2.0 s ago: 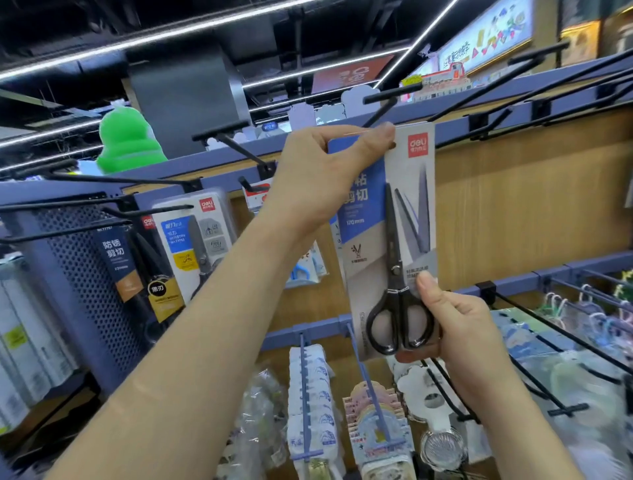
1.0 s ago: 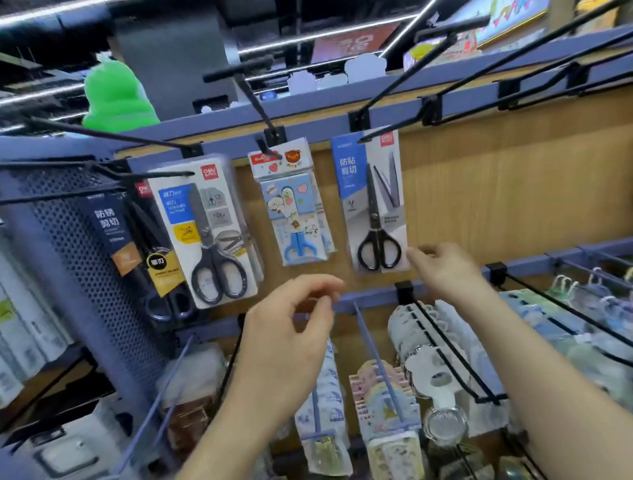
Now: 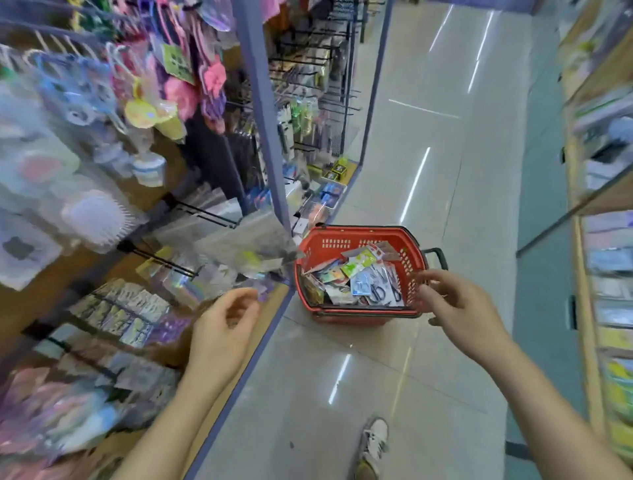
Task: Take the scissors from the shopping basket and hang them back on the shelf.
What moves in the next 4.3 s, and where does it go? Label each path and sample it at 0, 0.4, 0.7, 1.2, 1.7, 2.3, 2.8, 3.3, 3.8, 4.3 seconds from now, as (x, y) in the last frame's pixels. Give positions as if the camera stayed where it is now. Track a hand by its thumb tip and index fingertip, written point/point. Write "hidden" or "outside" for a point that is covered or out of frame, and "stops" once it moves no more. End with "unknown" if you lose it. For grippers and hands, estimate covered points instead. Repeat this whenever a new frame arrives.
blue-handled scissors on light blue card: hidden hidden hidden hidden (338, 253) (338, 253) (329, 258) (335, 264) (362, 250) (372, 162)
large black-handled silver scissors on blue-white card: hidden (323, 266) (323, 266) (323, 266) (323, 266) (329, 255) (366, 272) (372, 273) (377, 253) (400, 185)
green and orange scissors pack: hidden (337, 270) (337, 270) (337, 271) (363, 263) (366, 273) hidden hidden hidden hidden
green children's scissors pack with bear header: (362, 260) (362, 260) (362, 260) (360, 258) (373, 251) (374, 254) (373, 246) (377, 245) (368, 220) (376, 133)
pale blue children's scissors pack: (361, 283) (361, 283) (361, 283) (358, 288) (376, 289) (369, 298) hidden hidden hidden hidden
left hand: (258, 305)/(264, 294) (346, 268)/(347, 263) (344, 276)/(336, 271) (341, 278)/(340, 267) (371, 278)/(369, 274) (327, 262)/(326, 261) (339, 265)/(337, 263) (337, 264)/(336, 265) (352, 249)/(349, 245) (340, 148)/(333, 148)
right hand: (417, 288)/(410, 280) (419, 264)/(419, 258) (387, 268)/(393, 264) (351, 265)/(362, 269) (369, 262)/(365, 262) (370, 270)/(363, 266) (361, 263)/(363, 261) (368, 263)/(370, 262) (364, 247)/(363, 243) (389, 172)/(383, 171)

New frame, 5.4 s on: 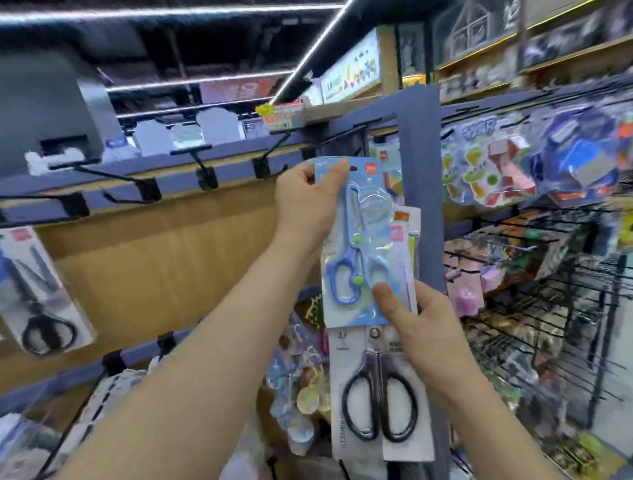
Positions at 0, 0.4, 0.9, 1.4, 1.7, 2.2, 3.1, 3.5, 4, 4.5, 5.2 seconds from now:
blue-handled scissors on light blue card: (354, 242) (369, 208) (364, 207) (321, 204) (320, 202) (320, 202) hidden hidden hidden hidden hidden
large black-handled silver scissors on blue-white card: (378, 346) (373, 300) (377, 294) (384, 328) (375, 320) (322, 360) outside outside outside outside outside
green and orange scissors pack: hidden hidden hidden hidden hidden hidden outside outside (37, 384) (45, 356) outside
green children's scissors pack with bear header: (408, 233) (406, 215) (393, 228) (382, 239) (375, 225) (360, 271) outside outside (46, 316) (55, 287) outside
pale blue children's scissors pack: hidden hidden hidden hidden hidden hidden outside outside outside (8, 471) outside
left hand: (345, 165)/(347, 176) (362, 141)/(367, 150) (348, 189)/(339, 149) (310, 203)/(305, 181) (320, 216)/(328, 217) (303, 360)/(299, 357) outside outside outside outside outside
right hand: (379, 286)/(364, 283) (385, 244)/(362, 251) (381, 224)/(372, 268) (371, 289)/(369, 283) (367, 281)/(364, 275) (347, 281)/(347, 339) outside outside (6, 357)/(12, 357) outside/(81, 296) outside

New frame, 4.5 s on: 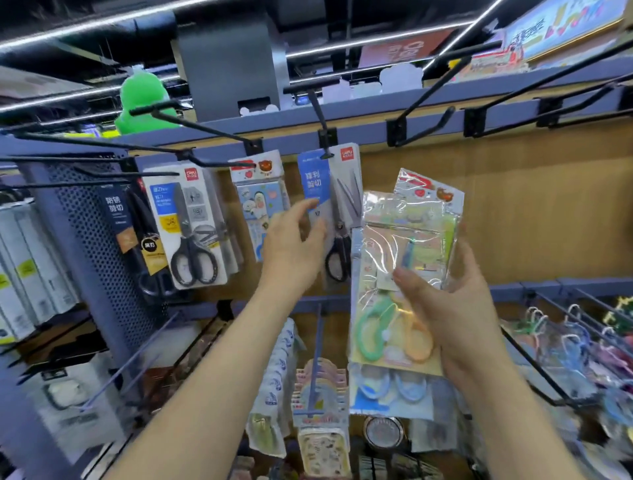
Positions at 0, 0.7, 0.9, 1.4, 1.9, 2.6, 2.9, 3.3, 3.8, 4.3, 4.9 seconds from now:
large black-handled silver scissors on blue-white card: (334, 213) (317, 212) stops
green and orange scissors pack: (401, 284) (308, 301) (276, 306) (212, 267) (207, 252) (220, 258) (230, 237) (258, 219) (200, 242) hidden hidden
green children's scissors pack with bear header: (435, 213) (335, 234) (318, 248) (248, 252) (244, 243) (254, 248) (295, 255) (303, 253) (238, 253) (202, 245) (203, 248)
pale blue children's scissors pack: (393, 391) (319, 429) (303, 429) (248, 401) (231, 393) (234, 396) (280, 358) (306, 363) (280, 361) (231, 365) (225, 366)
left hand: (325, 215)/(320, 196) (263, 270)/(275, 265) (234, 276)/(243, 262) (181, 186)/(177, 179) (187, 159)/(192, 163) (200, 161)/(196, 153) (214, 200)/(171, 139) (231, 184)/(218, 155) (201, 160)/(225, 177) (184, 149)/(183, 149) (191, 136)/(195, 149)
right hand: (394, 275)/(431, 229) (349, 280)/(367, 222) (311, 290)/(316, 237) (221, 304)/(207, 292) (210, 290)/(203, 272) (222, 286)/(216, 270) (280, 260)/(268, 252) (300, 266)/(326, 205) (247, 285)/(263, 211) (204, 277)/(204, 218) (203, 279)/(205, 233)

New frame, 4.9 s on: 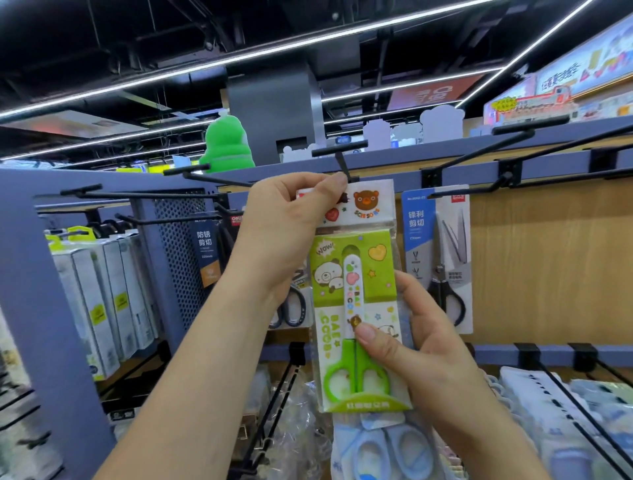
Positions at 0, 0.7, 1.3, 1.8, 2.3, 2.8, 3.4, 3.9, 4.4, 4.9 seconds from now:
green children's scissors pack with bear header: (354, 297) (353, 269) (360, 228) hidden hidden hidden hidden hidden hidden hidden
pale blue children's scissors pack: (386, 445) (419, 357) (414, 338) (367, 280) (351, 290) (356, 269) (356, 253) (356, 253) hidden hidden
left hand: (342, 177)/(348, 190) (340, 229)/(335, 201) (371, 221)/(381, 237) (357, 173)/(360, 172) (353, 183)/(351, 198) (340, 206)/(338, 200) (317, 226)/(321, 203) outside unknown
right hand: (358, 334)/(356, 281) (422, 286)/(418, 259) (411, 295)/(419, 235) (363, 287)/(355, 261) (349, 296)/(342, 268) (364, 304)/(363, 292) (386, 308)/(387, 278) outside unknown

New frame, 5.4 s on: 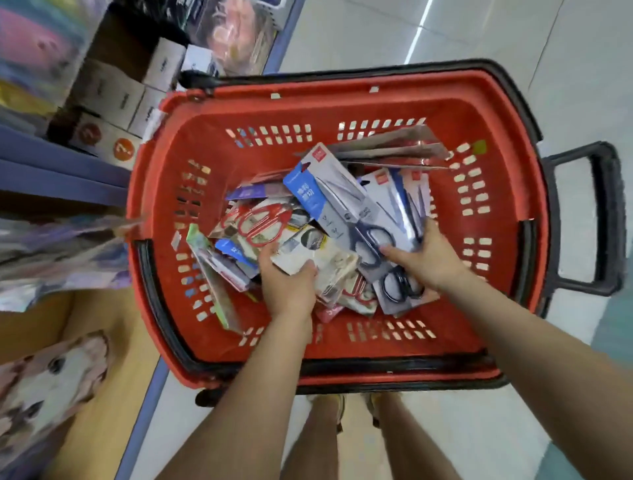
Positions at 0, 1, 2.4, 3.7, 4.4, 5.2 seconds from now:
red scissors pack: (259, 224) (259, 224) (259, 224) (259, 224) (278, 191) (262, 214)
navy scissors on blue-white card: (346, 210) (319, 199) (319, 199) (319, 199) (333, 247) (340, 343)
white and blue HOME scissors package: (315, 259) (384, 224) (384, 213) (380, 188) (388, 213) (396, 241)
black scissors on blue-white card: (394, 247) (425, 294) (418, 280) (410, 290) (447, 280) (368, 187)
black scissors on blue-white card: hidden hidden (305, 252) (333, 243) (392, 231) (344, 212)
left hand: (310, 264)/(278, 241) (374, 249)/(367, 222) (290, 213)/(279, 226) (346, 227)/(343, 214) (307, 195)/(301, 203) (289, 243)/(294, 235)
right hand: (377, 247)/(412, 224) (400, 221)/(392, 213) (391, 210)/(390, 204) (371, 227)/(362, 238) (403, 232)/(399, 221) (375, 225)/(384, 250)

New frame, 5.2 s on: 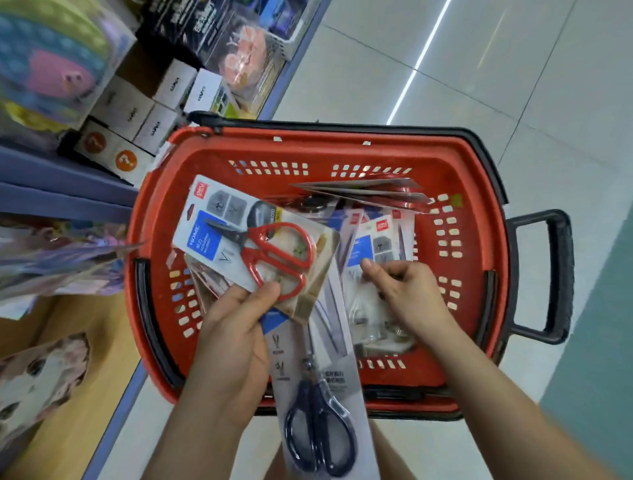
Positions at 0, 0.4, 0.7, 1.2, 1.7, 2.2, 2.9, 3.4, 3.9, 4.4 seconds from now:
red scissors pack: (255, 247) (240, 269) (210, 283) (305, 267) (219, 271) (374, 259) (421, 243) (444, 144) hidden hidden
navy scissors on blue-white card: (315, 381) (299, 389) (271, 411) (305, 417) (267, 441) (363, 422) (382, 381) outside hidden hidden
white and blue HOME scissors package: (376, 282) (379, 283) (401, 279) (360, 257) (389, 292) hidden hidden hidden hidden hidden
black scissors on blue-white card: (354, 233) (343, 255) (355, 266) (328, 219) (275, 276) (347, 239) (438, 194) (497, 11) hidden hidden
black scissors on blue-white card: (330, 262) (305, 252) (305, 252) (305, 252) (305, 252) (305, 252) (262, 275) outside hidden hidden
left hand: (277, 285)/(283, 273) (265, 312)/(273, 294) (233, 329)/(246, 312) (312, 328)/(316, 307) (267, 348)/(257, 319) (369, 314)/(350, 248) (274, 286)/(274, 275) outside/(385, 460) unknown
right hand: (358, 265)/(364, 290) (370, 296)/(376, 267) (388, 298)/(397, 260) (343, 302)/(344, 257) (394, 292)/(402, 265) (380, 339)/(373, 306) (414, 307)/(412, 279) (462, 272)/(469, 268) unknown

